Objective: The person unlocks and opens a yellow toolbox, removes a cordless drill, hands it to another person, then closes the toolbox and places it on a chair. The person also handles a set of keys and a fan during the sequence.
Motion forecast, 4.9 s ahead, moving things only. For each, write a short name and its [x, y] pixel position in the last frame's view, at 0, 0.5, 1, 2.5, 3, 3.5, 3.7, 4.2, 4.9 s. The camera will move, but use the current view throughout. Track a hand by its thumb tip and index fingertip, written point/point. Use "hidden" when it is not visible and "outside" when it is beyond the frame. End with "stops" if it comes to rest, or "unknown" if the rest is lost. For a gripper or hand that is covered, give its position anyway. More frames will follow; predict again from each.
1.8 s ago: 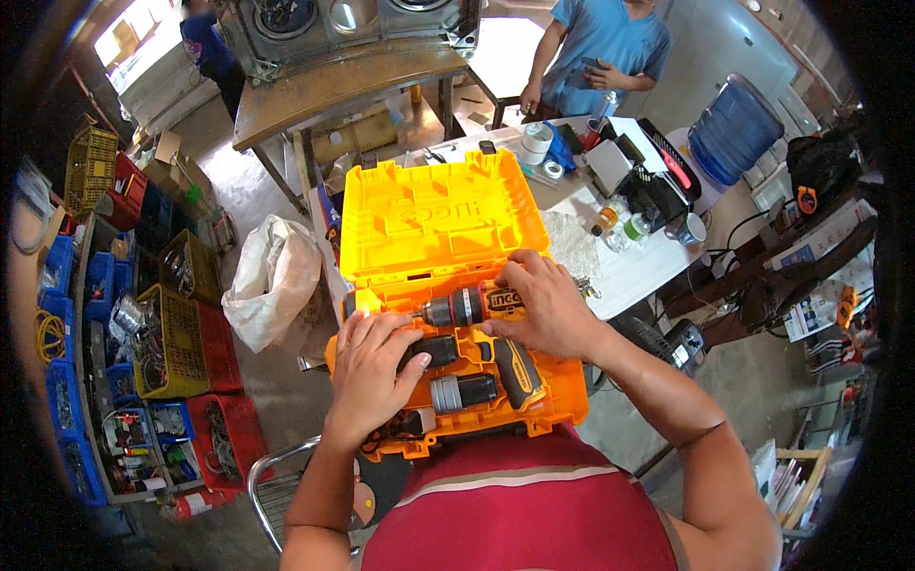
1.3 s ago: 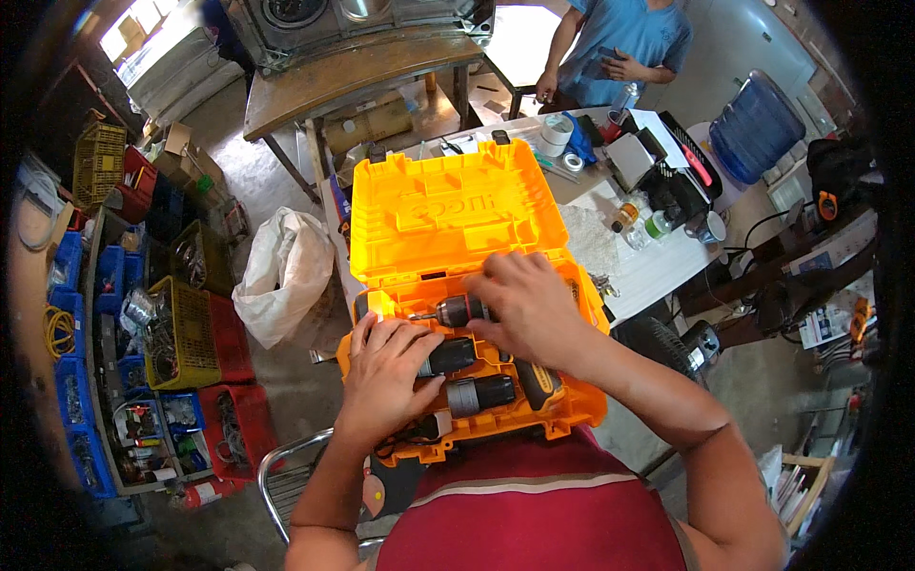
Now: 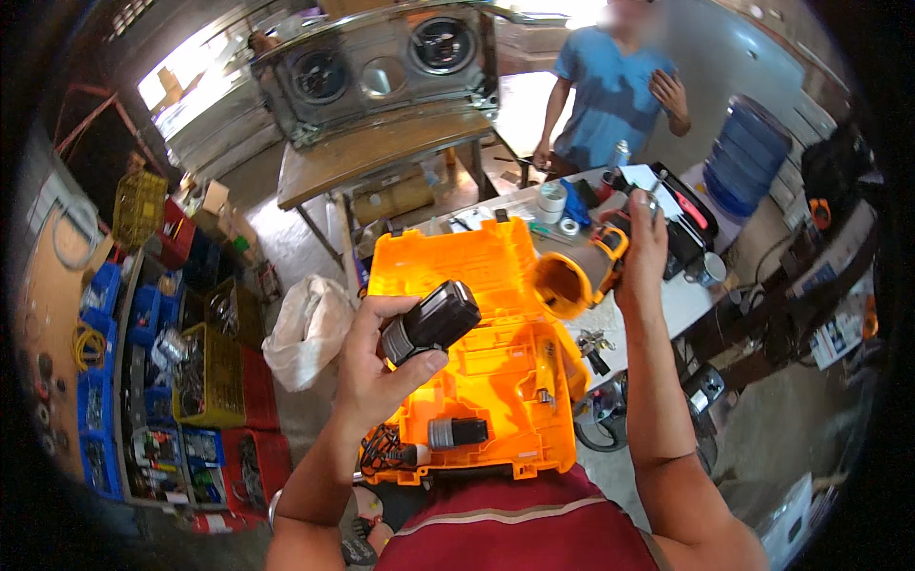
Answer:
yellow and black cordless drill: [598, 257] [663, 280] [687, 284] [697, 141] [694, 106] [667, 42] stops
black and grey drill battery: [429, 323] [506, 295] [534, 293] [576, 154] [576, 102] hidden hidden hidden hidden
left hand: [442, 353]/[417, 301] [510, 301]/[484, 258] [528, 293]/[511, 251] [373, 336]/[373, 327] [524, 229]/[509, 182] [571, 235]/[564, 203] [532, 291]/[532, 270] [335, 321]/[331, 313] [369, 292]/[377, 296]
right hand: [639, 192]/[627, 197] [639, 212]/[648, 215] [638, 222]/[639, 231] [662, 163]/[672, 187] [648, 140]/[657, 163] [575, 198]/[589, 195] [571, 202]/[585, 192] [543, 196]/[557, 171] [584, 409]/[599, 410]

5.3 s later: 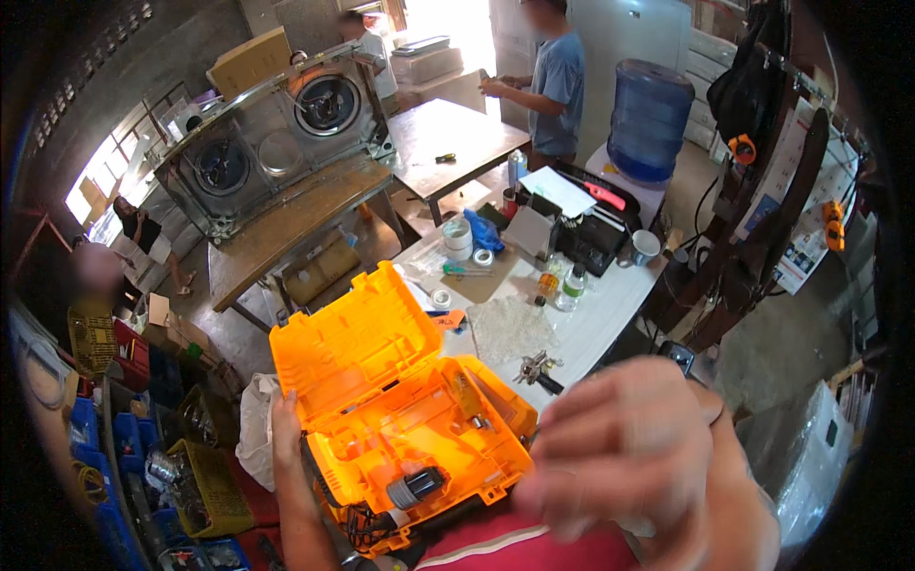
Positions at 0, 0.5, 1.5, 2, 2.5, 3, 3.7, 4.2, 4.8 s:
yellow and black screwdriver: [439, 160] [439, 160] [439, 160] [439, 160] [439, 160] [481, 160] [451, 168] [507, 329] [493, 335]
left hand: [292, 400]/[304, 396] [290, 397]/[302, 391] [360, 462]/[329, 444] [366, 468]/[319, 445] [347, 464]/[295, 452] [347, 471]/[294, 458] [340, 460]/[298, 447] [309, 462]/[304, 444] [297, 494]/[285, 476]
right hand: [516, 488]/[508, 473] [502, 352]/[497, 332] [453, 212]/[453, 184] [441, 202]/[462, 189] [451, 190]/[456, 185] [470, 159]/[465, 177] [441, 186]/[431, 192] [510, 354]/[507, 357] [537, 366]/[542, 346]

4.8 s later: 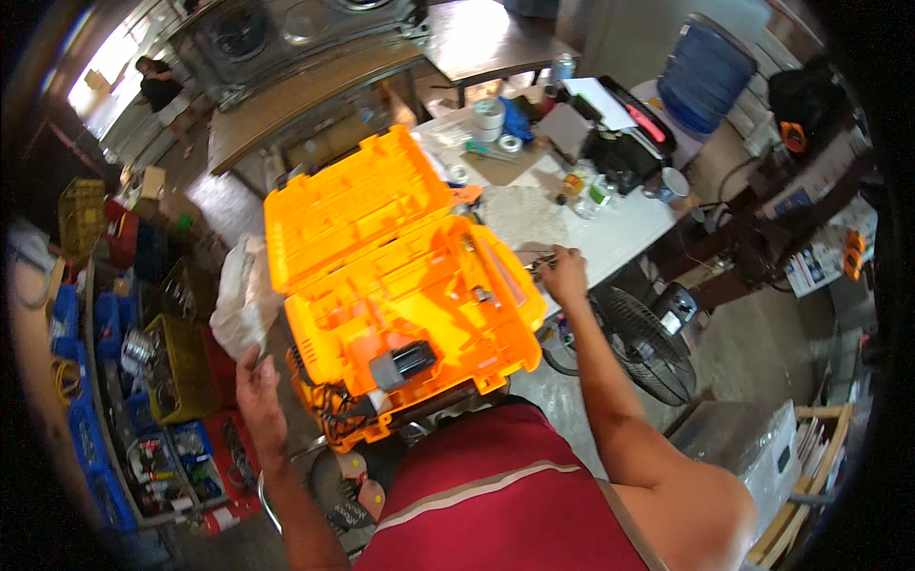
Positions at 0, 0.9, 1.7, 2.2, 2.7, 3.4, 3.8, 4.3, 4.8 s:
yellow Ingco drill case: [389, 283] [389, 283] [369, 316] [397, 328] [395, 326] [394, 327] [404, 326] [396, 321] [393, 326]
yellow and black screwdriver: [507, 224] [483, 232] stops
bunch of keys: [542, 264] [543, 261] [547, 278] [547, 278] [547, 278] [545, 269] [545, 265] [538, 259] [589, 241]
left hand: [267, 364]/[257, 343] [256, 324]/[254, 313] [181, 262]/[230, 245] [373, 445]/[339, 392] [370, 436]/[343, 397] [366, 433]/[332, 394] [326, 434]/[291, 399] [417, 412]/[400, 394] [457, 409]/[438, 382]
right hand: [543, 267]/[553, 248] [540, 262]/[555, 247] [593, 257]/[584, 254] [516, 379]/[504, 313] [522, 378]/[487, 332] [543, 327]/[538, 287] [569, 276]/[573, 269] [550, 260]/[558, 255] [598, 248]/[596, 238]

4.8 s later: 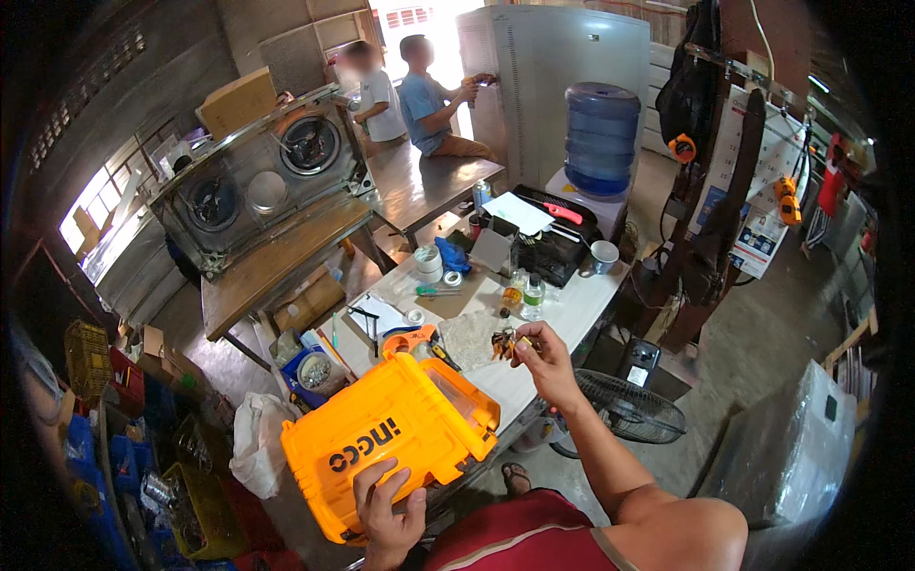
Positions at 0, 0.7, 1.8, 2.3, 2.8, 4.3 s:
bunch of keys: [506, 344] [540, 527] [598, 425] [691, 318] [713, 285] hidden
brown leather tool pouch: hidden [709, 295] [723, 246] [738, 253] [730, 248] [731, 258]
left hand: [426, 492]/[405, 474] [532, 498]/[532, 499] [616, 394]/[609, 401] [701, 315]/[695, 320] [708, 266]/[711, 265] [718, 291]/[706, 296]
right hand: [517, 346]/[515, 339] [579, 502]/[581, 486] [701, 270]/[703, 263] [731, 281]/[731, 274] [720, 289]/[724, 276] [716, 300]/[725, 290]

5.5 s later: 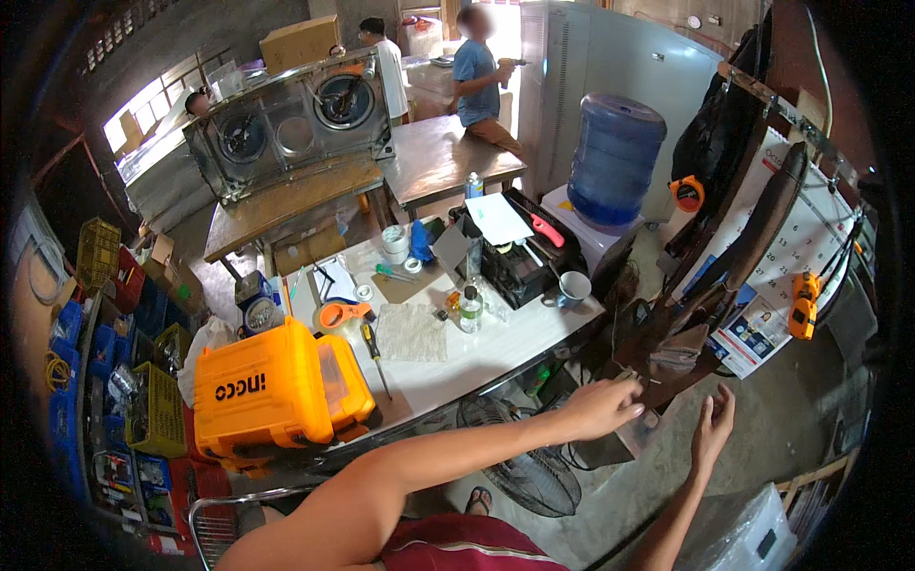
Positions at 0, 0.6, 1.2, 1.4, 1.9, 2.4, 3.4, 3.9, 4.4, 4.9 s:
yellow Ingco drill case: [260, 393] [260, 393] [274, 396] [271, 396] [241, 380] [244, 494] [422, 504] [425, 473] [416, 465] [416, 465]
left hand: [639, 408]/[636, 391] [186, 411]/[194, 407] [209, 401]/[225, 398] [206, 397]/[224, 397] [190, 381]/[202, 365] [194, 519]/[184, 474] [402, 510]/[418, 513] [381, 474]/[393, 472] [403, 487]/[388, 482] [323, 524]/[319, 517]
right hand: [713, 396]/[720, 386] [391, 427]/[400, 409] [318, 382]/[331, 370] [323, 378]/[332, 371] [272, 375]/[288, 344] [320, 539]/[352, 474] outside outside outside [443, 458]/[444, 460]

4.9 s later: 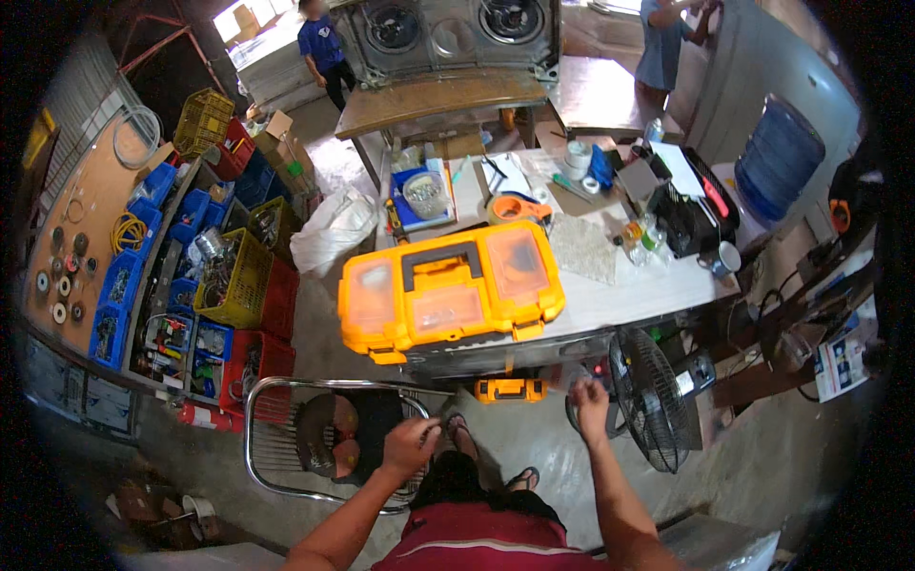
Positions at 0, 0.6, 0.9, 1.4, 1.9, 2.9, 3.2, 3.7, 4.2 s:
yellow and black screwdriver: [555, 261] [584, 270] [601, 275] hidden hidden [572, 320] [579, 315] [623, 299] [594, 335]
yellow-lidded toolbox with clear compartments: [449, 291] [463, 300] [432, 282] [434, 254] [437, 254] [444, 269] [444, 277] [476, 277] [467, 279]
black tray of hand tools: hidden hidden hidden [464, 284] [464, 284] [420, 327] [355, 425] [393, 462] [400, 446]
left hand: [440, 430]/[436, 422] [462, 342]/[462, 305] [454, 327]/[457, 301] [431, 251]/[429, 241] [426, 239]/[417, 226] [451, 325]/[444, 299] [368, 432]/[351, 406] [393, 459]/[387, 462] [393, 440]/[382, 444]
right hand: [578, 384]/[576, 387] [585, 295]/[581, 294] [624, 276]/[623, 281] [595, 206]/[604, 192] [569, 216]/[571, 203] [569, 196]/[562, 184] [576, 196]/[570, 183] [620, 192]/[610, 183] [613, 212]/[611, 200]

